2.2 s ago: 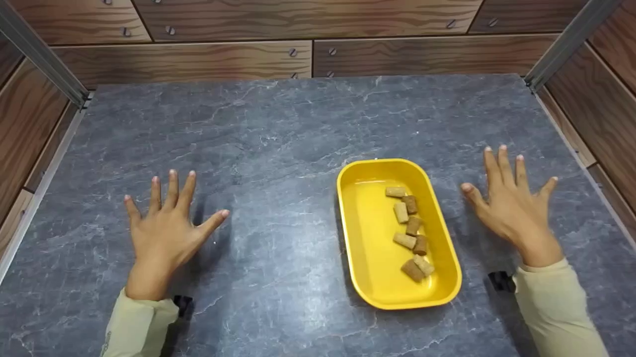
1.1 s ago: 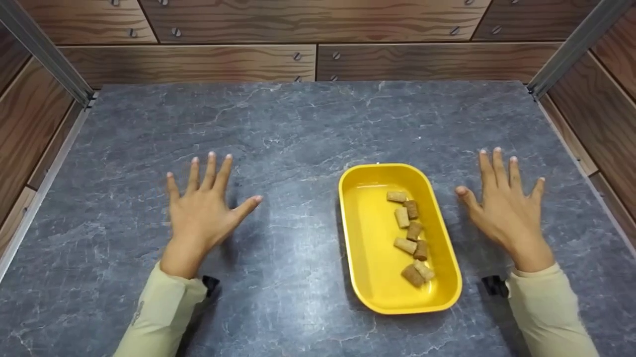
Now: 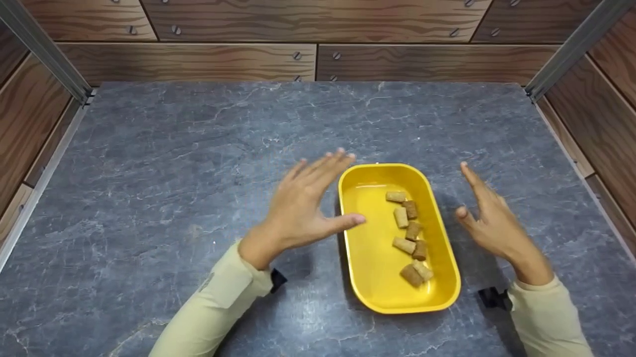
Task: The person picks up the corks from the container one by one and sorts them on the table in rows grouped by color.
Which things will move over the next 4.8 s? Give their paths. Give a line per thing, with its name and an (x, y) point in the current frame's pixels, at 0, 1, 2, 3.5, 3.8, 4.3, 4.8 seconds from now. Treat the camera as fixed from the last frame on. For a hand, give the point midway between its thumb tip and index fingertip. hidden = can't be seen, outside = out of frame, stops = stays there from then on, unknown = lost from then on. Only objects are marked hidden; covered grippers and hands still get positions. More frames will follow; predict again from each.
dark brown cork: (411, 276) (411, 276) (412, 277) (306, 205) (305, 211) stops
left hand: (369, 190) (426, 264) (414, 276) (312, 213) (312, 218) (313, 219) (320, 221)
right hand: (459, 189) (439, 216) stops

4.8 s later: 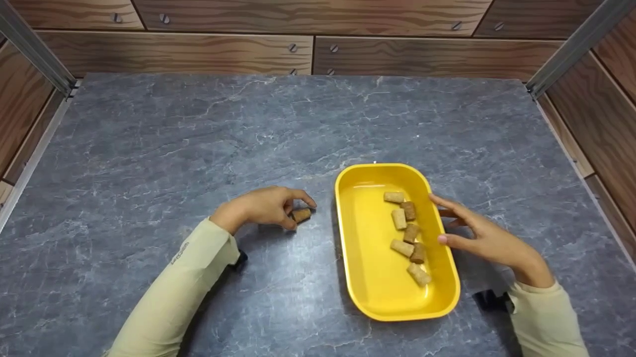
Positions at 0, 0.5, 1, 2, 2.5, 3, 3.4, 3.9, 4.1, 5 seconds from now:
light tan cork: (401, 248) (401, 248) (401, 248) (401, 248) (401, 248) (401, 248) (401, 248) (403, 248) (402, 249) (374, 239)
left hand: (315, 222) (313, 222) (310, 220) (368, 211) (401, 226) (413, 236) (415, 245) (404, 250) (400, 251) (378, 241)

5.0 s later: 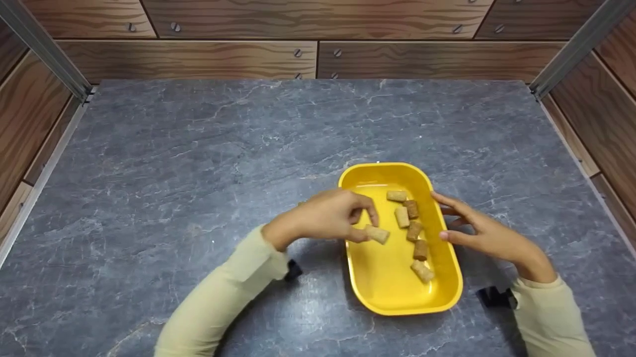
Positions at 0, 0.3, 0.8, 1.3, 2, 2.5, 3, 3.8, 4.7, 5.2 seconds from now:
light tan cork: (377, 235) (348, 236) (318, 254) (314, 262) (310, 265) (309, 266) (309, 265) (303, 268) stops
left hand: (380, 238) (355, 240) (323, 255) (319, 263) (320, 265) (316, 270) (315, 271) (312, 268) (389, 247) (424, 255)

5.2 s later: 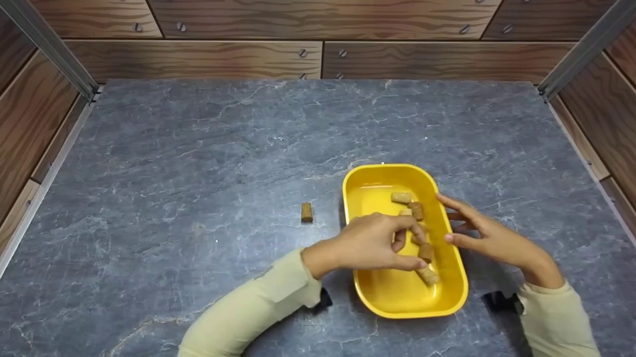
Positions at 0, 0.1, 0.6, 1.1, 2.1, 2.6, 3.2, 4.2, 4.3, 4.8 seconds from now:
light tan cork: (428, 275) (428, 275) (429, 275) (430, 275) (428, 274) (430, 275) (396, 239) (287, 245) (282, 249) (274, 263)
left hand: (428, 258) (433, 258) (441, 271) (444, 285) (431, 279) (435, 278) (398, 241) (296, 249) (292, 253) (283, 266)

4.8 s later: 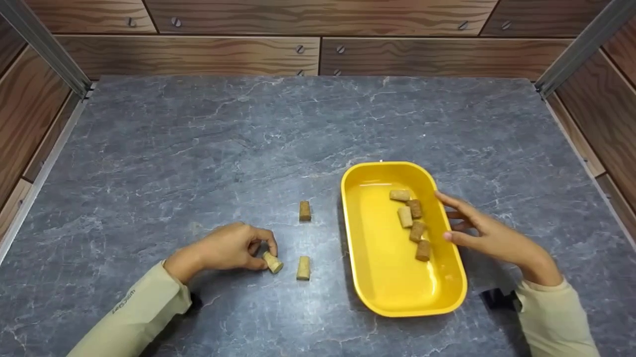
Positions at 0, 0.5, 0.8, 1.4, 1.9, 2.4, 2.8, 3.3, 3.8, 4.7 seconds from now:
left hand: (281, 265) (284, 265) (282, 267) (281, 274) (283, 268) (315, 233) (370, 221) (425, 230) (447, 247) (428, 261)

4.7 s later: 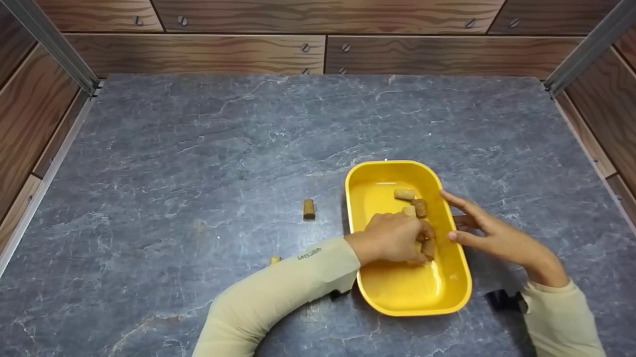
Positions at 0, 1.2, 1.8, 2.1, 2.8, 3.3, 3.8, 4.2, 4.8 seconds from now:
dark brown cork: (428, 250) (439, 241) (422, 225) (405, 212) (342, 190) (308, 190) (282, 193) (271, 199) (277, 210)
left hand: (433, 261) (444, 248) (426, 233) (410, 221) (352, 198) (319, 196) (294, 199) (282, 205) (289, 216)

